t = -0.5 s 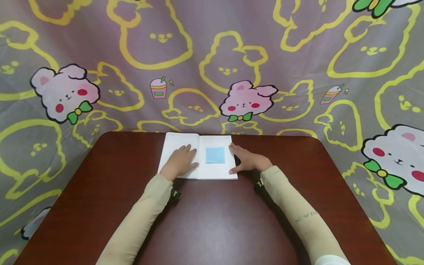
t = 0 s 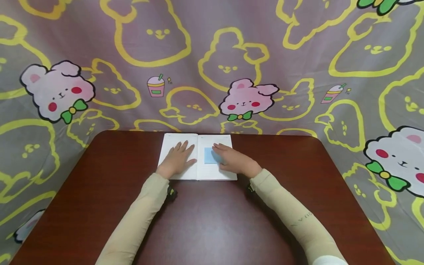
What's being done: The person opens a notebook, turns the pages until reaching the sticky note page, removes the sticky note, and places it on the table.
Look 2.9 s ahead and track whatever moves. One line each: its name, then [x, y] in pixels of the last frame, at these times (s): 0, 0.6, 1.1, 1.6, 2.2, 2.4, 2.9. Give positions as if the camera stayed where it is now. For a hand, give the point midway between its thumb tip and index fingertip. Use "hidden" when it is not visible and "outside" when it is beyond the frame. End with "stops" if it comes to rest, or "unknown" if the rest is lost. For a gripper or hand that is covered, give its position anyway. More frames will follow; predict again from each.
light blue sticky note: [211, 156] [211, 156] [212, 155] [210, 155] [209, 154] [210, 152] [227, 136]
right hand: [216, 156] [211, 157] [210, 156] [209, 155] [209, 153] [210, 150] [229, 138]

